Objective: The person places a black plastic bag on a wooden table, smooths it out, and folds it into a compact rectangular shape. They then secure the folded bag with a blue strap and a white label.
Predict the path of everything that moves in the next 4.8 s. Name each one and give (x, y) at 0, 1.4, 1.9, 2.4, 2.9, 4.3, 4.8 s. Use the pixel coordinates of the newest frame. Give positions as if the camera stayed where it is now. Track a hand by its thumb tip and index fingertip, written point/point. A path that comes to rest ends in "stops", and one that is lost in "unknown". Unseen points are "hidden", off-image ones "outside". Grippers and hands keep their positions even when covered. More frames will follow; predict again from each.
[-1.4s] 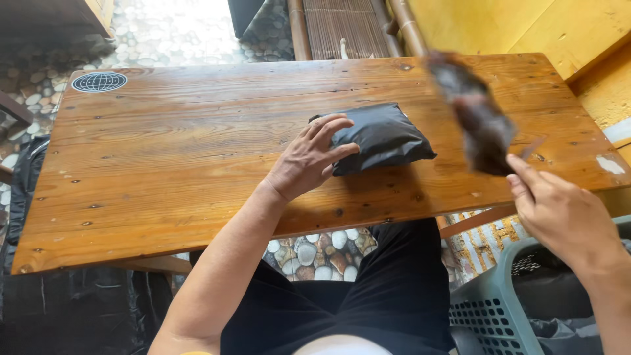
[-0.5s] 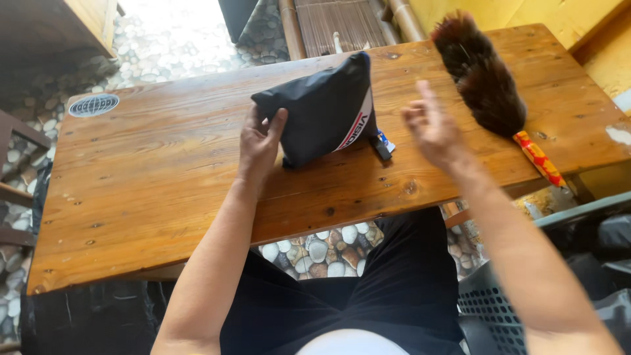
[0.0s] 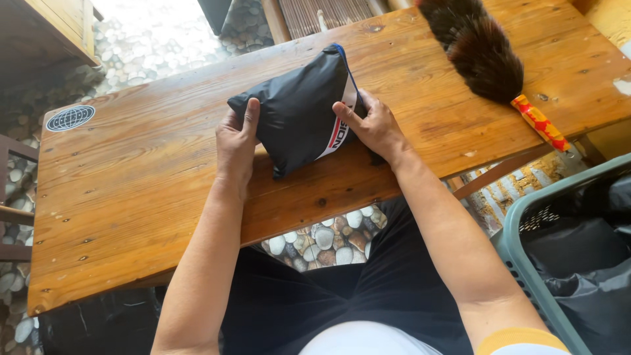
filled black zipper pouch with white label: (299, 110) (356, 101) outside outside outside hidden hidden
left hand: (255, 98)/(263, 106) (314, 108)/(310, 114) (606, 241)/(574, 222) outside outside (170, 202)/(157, 194) (9, 329)/outside
right hand: (330, 106)/(340, 105) (413, 98)/(424, 85) outside outside outside (239, 200)/(230, 172) (138, 310)/(103, 290)

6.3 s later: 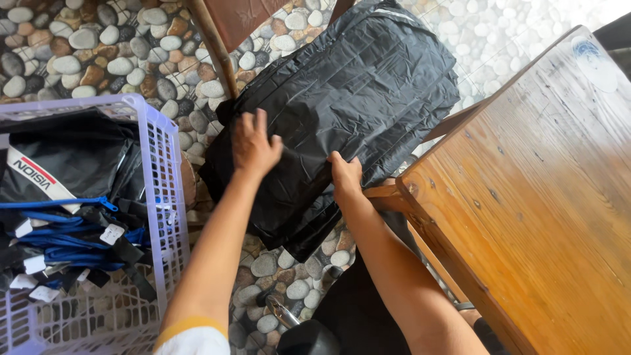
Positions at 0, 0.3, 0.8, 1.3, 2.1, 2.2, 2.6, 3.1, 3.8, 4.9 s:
large black plastic bag: (335, 113) (333, 113) (326, 120) (389, 90) outside outside outside outside outside outside
left hand: (276, 138)/(261, 111) (316, 193)/(310, 146) (283, 203)/(293, 171) (305, 154)/(327, 117) (533, 237)/(599, 268) (549, 227)/(609, 264) (571, 281)/outside (627, 251)/(628, 192) (607, 216)/(625, 199) (601, 224)/(609, 207)
right hand: (328, 157)/(337, 160) (335, 142)/(340, 143) (351, 116)/(354, 121) (482, 15)/(471, 18) outside outside outside outside outside outside

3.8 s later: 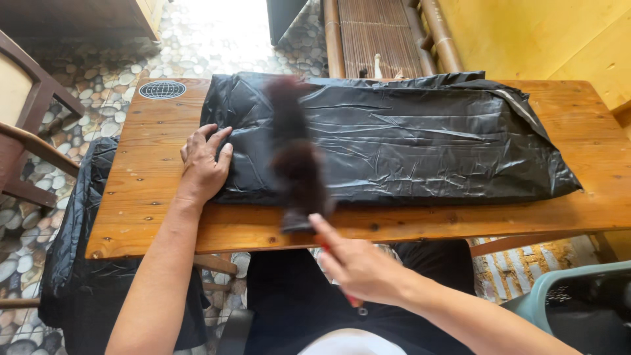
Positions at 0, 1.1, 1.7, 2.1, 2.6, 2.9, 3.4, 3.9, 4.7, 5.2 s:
feather duster with red and yellow handle: (300, 182) (566, 132) (333, 154) (586, 119) (579, 72) (579, 72) (579, 72) (579, 72) (593, 125) (312, 169)
large black plastic bag: (385, 141) (363, 150) (378, 147) (366, 147) (377, 140) (375, 138) (366, 143) (360, 38) (376, 142) (376, 142)
left hand: (229, 147)/(232, 131) (233, 153)/(234, 140) (232, 156)/(233, 141) (233, 153)/(233, 139) (241, 102)/(195, 99) (247, 97)/(221, 107) (238, 106)/(235, 104) (156, 51)/(162, 73) (216, 185)/(211, 150) (232, 186)/(219, 155)
right hand: (319, 257)/(311, 217) (562, 204)/(564, 184) (386, 233)/(367, 199) (596, 187)/(612, 180) (535, 129)/(562, 114) (504, 116)/(509, 118) (508, 122)/(506, 116) (576, 89)/(566, 89) (612, 179)/(621, 169) (339, 246)/(326, 212)

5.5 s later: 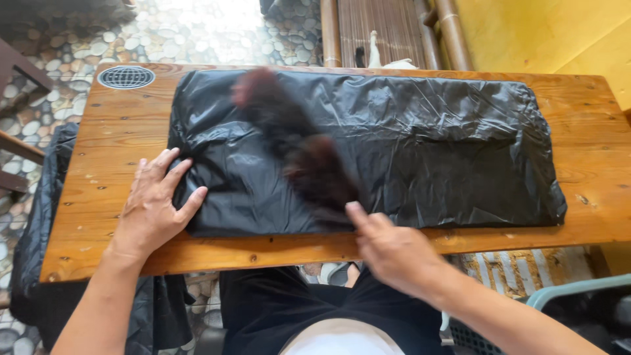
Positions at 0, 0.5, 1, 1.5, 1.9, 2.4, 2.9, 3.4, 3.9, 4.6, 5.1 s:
feather duster with red and yellow handle: (320, 177) (430, 172) (552, 148) (602, 141) (591, 139) stops
large black plastic bag: (365, 151) (365, 151) (365, 151) (369, 158) (359, 159) (362, 156) (366, 166) (379, 119) (354, 164) (354, 163) (366, 142)
left hand: (203, 193)/(189, 162) (210, 165)/(178, 143) (219, 160)/(192, 137) (200, 127)/(174, 147) (200, 117)/(192, 123) (199, 110)/(198, 109) (199, 121)/(204, 127) (183, 92)/(181, 80) (165, 202)/(183, 177) (169, 177)/(175, 165) (192, 115)/(168, 151)
right hand: (364, 242)/(352, 204) (436, 244)/(429, 208) (548, 208)/(555, 181) (590, 177)/(614, 152) (520, 118)/(515, 125) (531, 119)/(524, 122) (543, 134)/(535, 134) (564, 109)/(559, 96) (567, 173)/(557, 162) (554, 170)/(548, 170) (541, 150)/(560, 176)

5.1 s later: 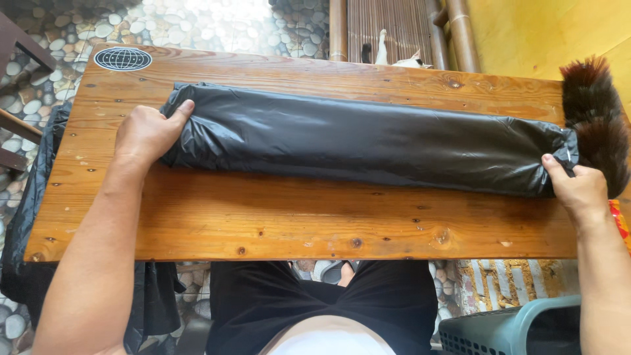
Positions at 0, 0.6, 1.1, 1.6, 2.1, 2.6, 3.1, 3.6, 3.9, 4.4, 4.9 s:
large black plastic bag: (367, 140) (369, 137) (371, 137) (353, 138) (353, 140) (358, 137) (353, 138) (359, 138) (354, 135) (362, 137) (362, 137)
left hand: (192, 102)/(166, 138) (198, 105)/(168, 127) (217, 98)/(216, 59) (268, 122)/(251, 92) (262, 120)/(245, 89) (229, 108)/(217, 84) (229, 111)/(216, 85) (232, 111)/(217, 89) (232, 110)/(218, 88) (231, 110)/(218, 86) (220, 103)/(218, 84)
right hand: (544, 158)/(561, 185) (344, 142)/(355, 102) (314, 140)/(323, 108) (375, 127)/(387, 102) (487, 136)/(509, 120) (498, 137)/(513, 123) (371, 117)/(378, 85) (332, 128)/(345, 100) (468, 133)/(486, 114) (449, 119)/(468, 96) (226, 130)/(229, 101)

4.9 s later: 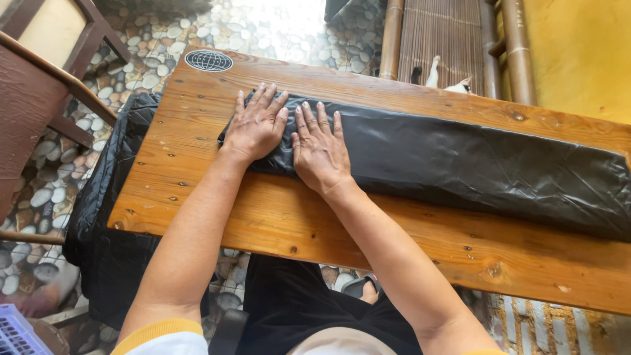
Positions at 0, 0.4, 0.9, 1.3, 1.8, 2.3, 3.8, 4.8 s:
large black plastic bag: (419, 158) (423, 159) (427, 162) (424, 161) (426, 164) (430, 165) (460, 168) (467, 168)
left hand: (288, 110)/(287, 93) (265, 117)/(235, 102) (262, 132)/(247, 145) (277, 125)/(260, 113) (281, 128)/(261, 108) (300, 140)/(275, 123) (313, 155)/(324, 132) (335, 120)/(332, 100)
right hand: (292, 136)/(297, 109) (293, 137)/(297, 111) (293, 136)/(297, 111) (293, 135)/(298, 110) (293, 136)/(299, 111) (293, 134)/(299, 110) (335, 114)/(325, 94) (341, 133)/(350, 103)

